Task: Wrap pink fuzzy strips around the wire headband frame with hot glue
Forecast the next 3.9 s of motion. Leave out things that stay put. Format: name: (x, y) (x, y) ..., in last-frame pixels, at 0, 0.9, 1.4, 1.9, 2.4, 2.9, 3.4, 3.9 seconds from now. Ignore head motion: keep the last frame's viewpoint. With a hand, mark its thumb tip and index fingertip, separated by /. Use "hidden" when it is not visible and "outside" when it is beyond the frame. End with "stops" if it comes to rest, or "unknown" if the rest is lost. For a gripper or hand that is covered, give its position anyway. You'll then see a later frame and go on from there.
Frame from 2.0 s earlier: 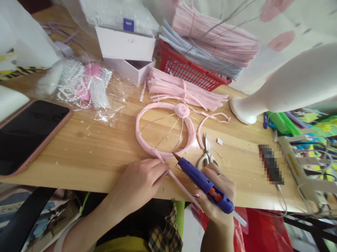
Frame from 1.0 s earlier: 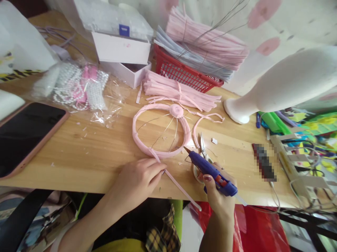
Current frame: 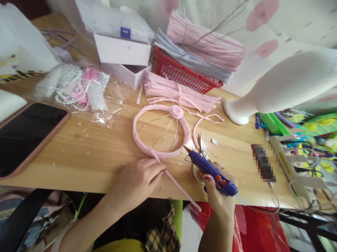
blue hot glue gun: (212, 173) (245, 163) (240, 161) stops
pink wrapped wire headband frame: (161, 132) (161, 132) (161, 132) (161, 132) (165, 130) (158, 140) (159, 140) (161, 138)
pink fuzzy strip: (176, 183) (172, 178) (162, 172) (154, 159) (162, 152) (161, 159) (161, 162) (161, 156)
right hand: (201, 172)/(201, 181) (237, 156)/(228, 161) unknown

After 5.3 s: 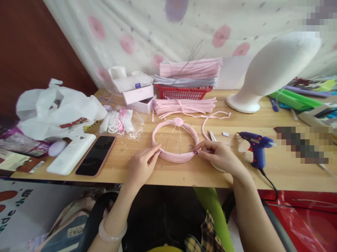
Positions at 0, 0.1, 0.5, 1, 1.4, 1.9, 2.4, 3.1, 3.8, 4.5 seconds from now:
pink fuzzy strip: (179, 156) (179, 156) (181, 159) (184, 162) (185, 163) (186, 158) (180, 152) (176, 155) (176, 155) (174, 155)
left hand: (157, 152)/(163, 146) (157, 153)/(164, 146) (162, 160)/(167, 154) (167, 163)/(174, 155) (173, 169)/(177, 167) (158, 145)/(161, 140) (183, 168)/(184, 164) (182, 166)/(180, 164) (183, 164)/(177, 159) (178, 162)/(175, 158)
right hand: (195, 151)/(194, 153) (196, 151)/(194, 152) (198, 150)/(199, 149) (198, 151)/(199, 146) (199, 150)/(194, 151) (199, 149)/(192, 150) (196, 156)/(191, 160) (191, 170)/(184, 173) (190, 168)/(182, 171) (187, 170)/(179, 168)

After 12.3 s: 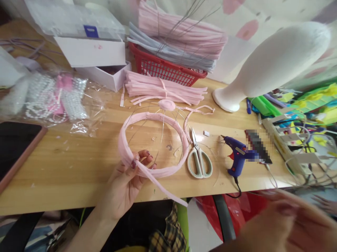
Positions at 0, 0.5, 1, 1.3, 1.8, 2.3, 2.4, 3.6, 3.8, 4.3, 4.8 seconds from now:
pink wrapped wire headband frame: (154, 143) (152, 146) (153, 148) (154, 148) (156, 144) (160, 144) (160, 144) (161, 149) (160, 148) (152, 145) (150, 142)
pink fuzzy strip: (160, 187) (161, 180) (160, 177) (160, 177) (157, 171) (160, 170) (160, 170) (158, 177) (156, 176) (146, 173) (138, 170)
left hand: (140, 160)/(138, 157) (139, 162)/(140, 154) (137, 164)/(139, 154) (135, 164)/(137, 155) (130, 162)/(139, 150) (149, 162)/(151, 159) (150, 162)/(151, 158) (130, 145)/(137, 144) (132, 174)/(152, 151) (160, 174)/(160, 171) (157, 170)/(154, 167)
right hand: (264, 197)/(270, 188) (183, 186)/(181, 194) (186, 170)/(187, 178) (185, 163)/(189, 170) (183, 159)/(187, 166) (178, 166)/(181, 171) (178, 169)/(180, 172) (183, 173)/(186, 180) (181, 172)/(184, 178) (171, 175)/(169, 176) (172, 172)/(177, 177)

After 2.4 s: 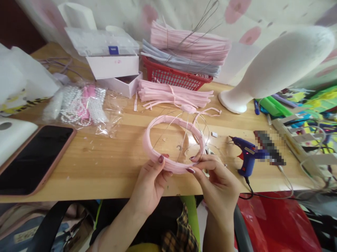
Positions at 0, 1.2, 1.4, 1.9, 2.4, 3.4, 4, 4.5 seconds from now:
blue hot glue gun: (248, 152) (248, 152) (248, 152) (248, 152) (248, 152) (248, 152) (251, 151) (214, 200)
pink wrapped wire headband frame: (174, 143) (174, 147) (174, 146) (166, 144) (164, 141) (162, 140) stops
pink fuzzy strip: (175, 166) (173, 172) (172, 171) (162, 168) (156, 165) hidden hidden hidden
left hand: (166, 157)/(165, 156) (148, 144)/(153, 143) (153, 166)/(166, 149) (176, 168)/(175, 166) (173, 165)/(169, 163) (163, 158)/(156, 157) (158, 156)/(149, 156) (159, 158)/(152, 159)
right hand: (190, 166)/(192, 169) (195, 170)/(198, 176) (193, 168)/(197, 173) (184, 171)/(183, 171) (184, 169)/(190, 172) (198, 169)/(199, 167) (238, 151)/(241, 159) (201, 214)/(197, 198)

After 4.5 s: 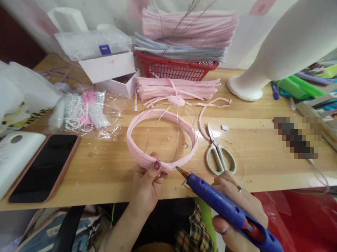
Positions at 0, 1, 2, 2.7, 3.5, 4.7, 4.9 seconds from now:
blue hot glue gun: (227, 209) (224, 206) (293, 170) (273, 152) stops
pink wrapped wire headband frame: (162, 139) (161, 139) (160, 140) (161, 141) (172, 142) stops
left hand: (161, 161)/(155, 162) (163, 162)/(156, 160) (161, 162)/(156, 159) (166, 165)/(157, 161) (168, 164)/(159, 162) (166, 159)/(160, 158) (166, 159)/(160, 159)
right hand: (212, 226)/(208, 203) (205, 219)/(209, 203) (275, 159)/(258, 158) (198, 158)/(205, 140) (183, 165)/(192, 154) (177, 166)/(194, 145) (176, 168)/(187, 149)

